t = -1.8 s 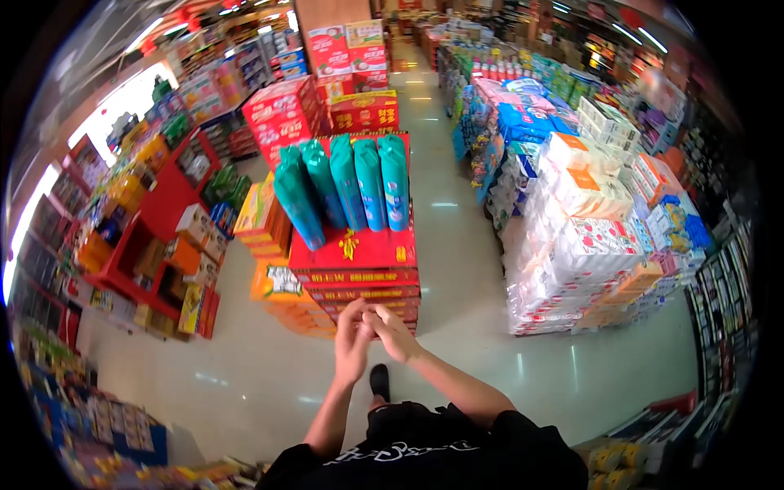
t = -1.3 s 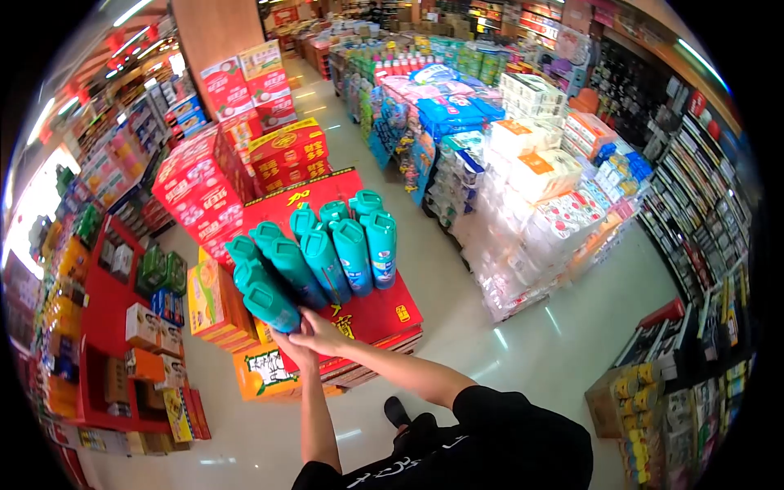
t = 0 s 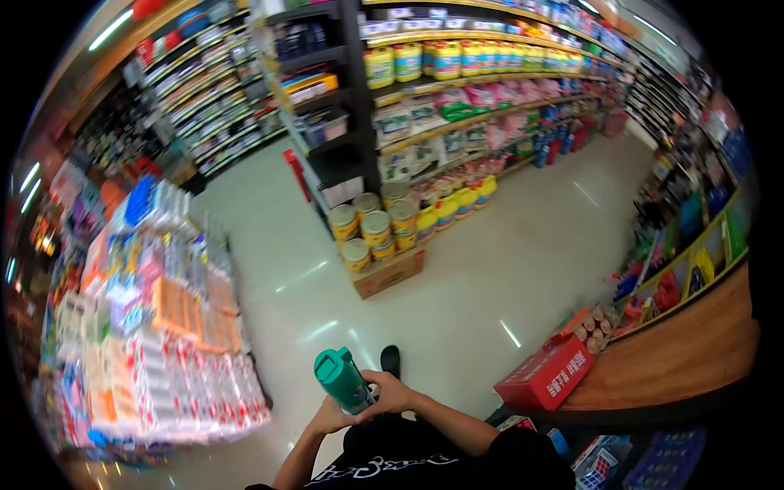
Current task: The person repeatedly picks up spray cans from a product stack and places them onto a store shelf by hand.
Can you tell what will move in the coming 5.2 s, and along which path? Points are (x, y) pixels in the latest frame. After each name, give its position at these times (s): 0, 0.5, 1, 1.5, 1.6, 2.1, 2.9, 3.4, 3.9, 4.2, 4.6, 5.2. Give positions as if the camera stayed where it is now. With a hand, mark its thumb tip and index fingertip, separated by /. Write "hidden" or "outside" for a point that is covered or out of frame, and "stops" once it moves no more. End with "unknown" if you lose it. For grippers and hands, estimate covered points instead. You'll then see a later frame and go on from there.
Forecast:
teal and blue spray can: (343, 381) (457, 206) (528, 151) (557, 130) (567, 129) (617, 134) (652, 149) (670, 161) (685, 183) (687, 186) stops
left hand: (372, 422)/(367, 383) (457, 245)/(461, 234) (525, 176)/(526, 172) (551, 157)/(554, 155) (560, 153)/(563, 153) (606, 146)/(614, 149) (643, 157)/(646, 161) (659, 166)/(669, 174) (683, 208)/(682, 213) (686, 220)/(684, 225) stops
right hand: (362, 419)/(349, 381) (448, 235)/(453, 223) (519, 173)/(520, 168) (554, 143)/(558, 138) (563, 141)/(567, 137) (606, 140)/(613, 143) (643, 150)/(647, 156) (661, 161)/(667, 170) (678, 189)/(683, 196) (681, 194)/(686, 200) stops

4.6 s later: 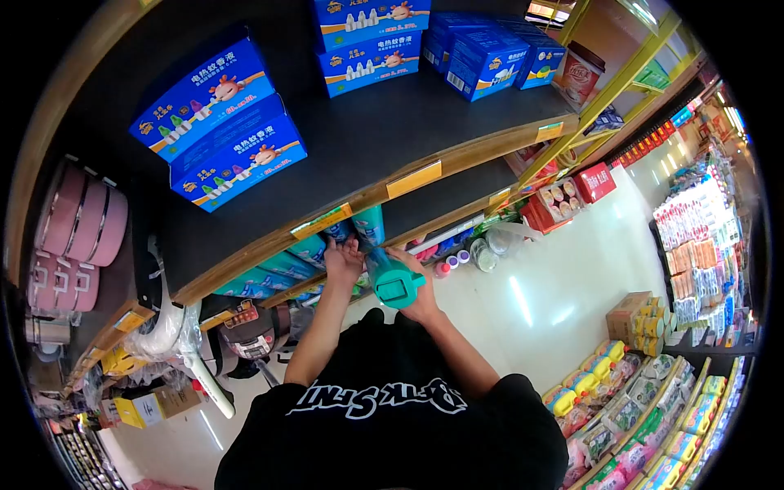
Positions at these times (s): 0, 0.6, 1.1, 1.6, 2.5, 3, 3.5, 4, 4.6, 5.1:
teal and blue spray can: (393, 281) (380, 276) (345, 259) (329, 238) (381, 248) hidden hidden hidden hidden hidden
left hand: (328, 236)/(346, 233) (336, 238)/(350, 237) (334, 263)/(335, 252) (331, 258)/(341, 252) (518, 297)/(515, 292) (624, 294)/(620, 287) (656, 270)/(654, 274) (673, 220)/(668, 224) (668, 170)/(668, 174) (666, 141)/(668, 143)
right hand: (383, 284)/(390, 252) (369, 284)/(378, 248) (341, 265)/(349, 234) (332, 255)/(352, 232) (514, 303)/(513, 294) (623, 300)/(617, 291) (691, 275)/(686, 260) (688, 221)/(689, 211) (677, 173)/(676, 164) (678, 142)/(676, 138)

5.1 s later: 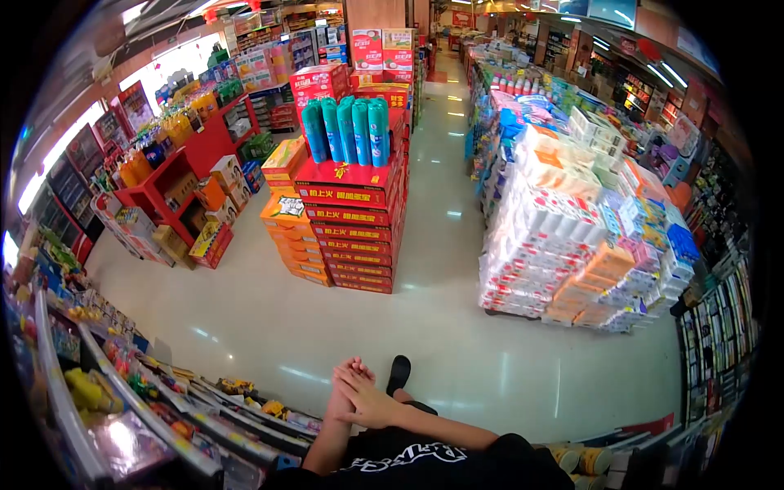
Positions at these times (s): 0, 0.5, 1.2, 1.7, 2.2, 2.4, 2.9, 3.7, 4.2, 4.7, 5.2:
teal and blue spray can: (315, 134) (315, 134) (313, 130) (339, 163) (499, 305) (534, 397) outside hidden hidden hidden hidden
left hand: (342, 361)/(348, 361) (327, 219)/(334, 219) (324, 156)/(315, 148) (339, 182)/(345, 185) (459, 313)/(470, 297) (479, 385)/(506, 369) outside unknown
right hand: (338, 416)/(335, 378) (315, 231)/(320, 215) (307, 165)/(322, 159) (336, 189)/(352, 183) (473, 285)/(489, 305) (519, 376)/(522, 397) outside unknown

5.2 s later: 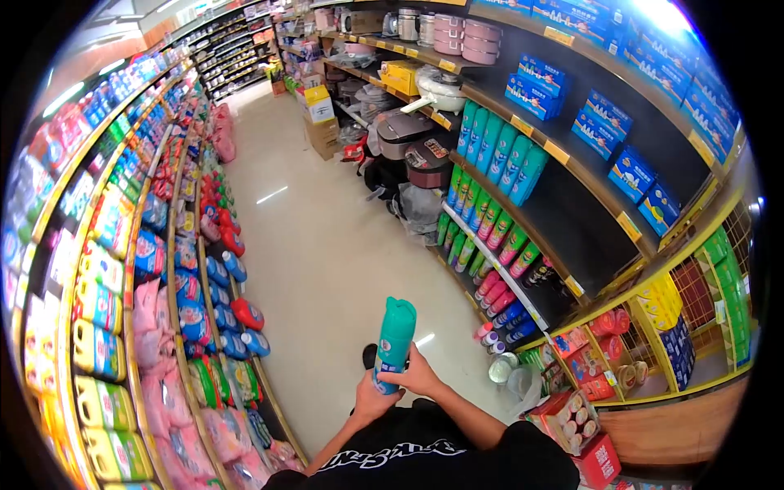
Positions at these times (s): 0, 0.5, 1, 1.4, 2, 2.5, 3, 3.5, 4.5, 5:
teal and blue spray can: (393, 344) (434, 228) (489, 176) (489, 154) (476, 128) (473, 126) (472, 127) (465, 142) (468, 140) (475, 132)
left hand: (404, 390)/(384, 375) (407, 271)/(411, 251) (461, 212)/(463, 201) (463, 170)/(466, 169) (470, 149)/(471, 158) (477, 146)/(478, 159) (467, 148)/(470, 157) (464, 179)/(467, 160) (464, 156)/(472, 162) (471, 153)/(469, 151)
right hand: (381, 376)/(393, 343) (412, 241)/(432, 236) (477, 180)/(491, 184) (473, 166)/(489, 167) (467, 141)/(484, 137) (467, 141)/(484, 134) (463, 140)/(481, 135) (460, 135)/(476, 130) (463, 134)/(480, 133) (465, 134)/(482, 137)

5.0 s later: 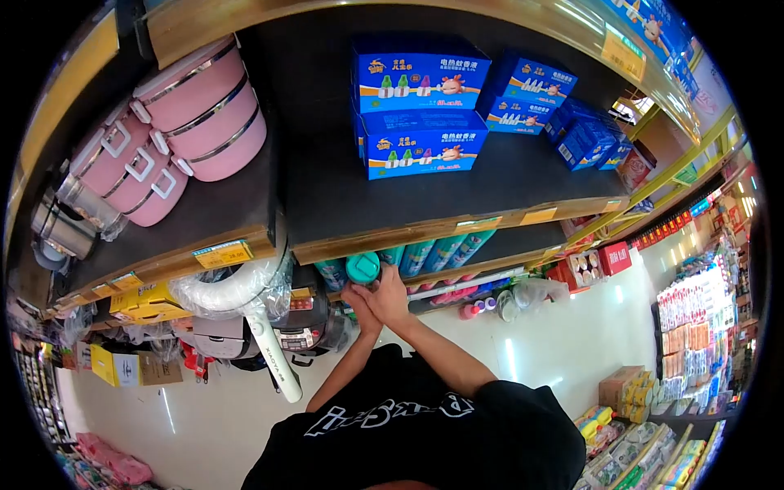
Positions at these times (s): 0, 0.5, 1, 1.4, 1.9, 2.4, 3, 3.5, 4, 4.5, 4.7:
left hand: (373, 285)/(356, 277) (381, 286)/(354, 274) (486, 324)/(480, 316) (576, 365)/(570, 363) (634, 357)/(630, 362) (660, 348)/(660, 351) (684, 319)/(684, 320) (688, 275)/(687, 277) (690, 245)/(690, 246) (692, 228)/(692, 230) (694, 223)/(694, 225)
right hand: (358, 287)/(380, 263) (359, 286)/(376, 265) (450, 330)/(465, 312) (584, 358)/(596, 350) (649, 351)/(647, 346) (679, 342)/(678, 337) (699, 315)/(694, 306) (702, 269)/(697, 263) (698, 242)/(695, 237) (699, 223)/(697, 221) (698, 218)/(697, 217)

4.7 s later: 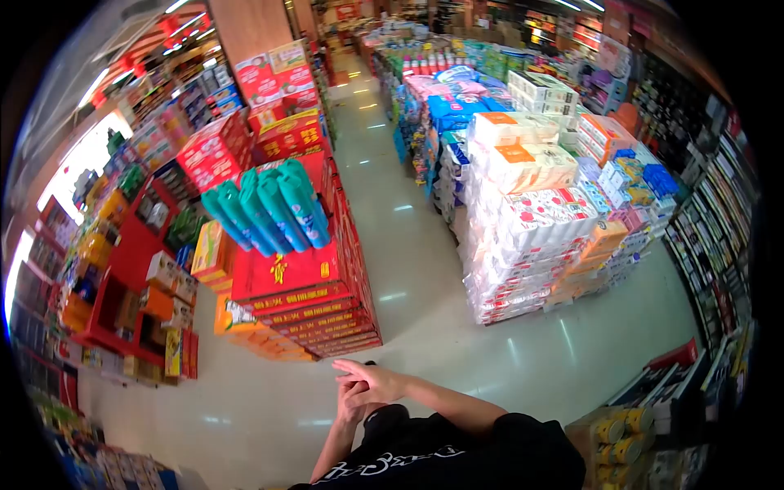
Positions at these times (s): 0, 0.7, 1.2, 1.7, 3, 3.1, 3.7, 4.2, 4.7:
teal and blue spray can: (305, 211) (304, 210) (334, 236) (532, 382) hidden hidden hidden hidden hidden
left hand: (360, 379)/(368, 374) (319, 261)/(305, 244) (341, 272)/(318, 250) (499, 424)/(504, 402) unknown
right hand: (350, 403)/(337, 361) (297, 232)/(317, 210) (326, 249)/(346, 232) (511, 410)/(536, 406) unknown

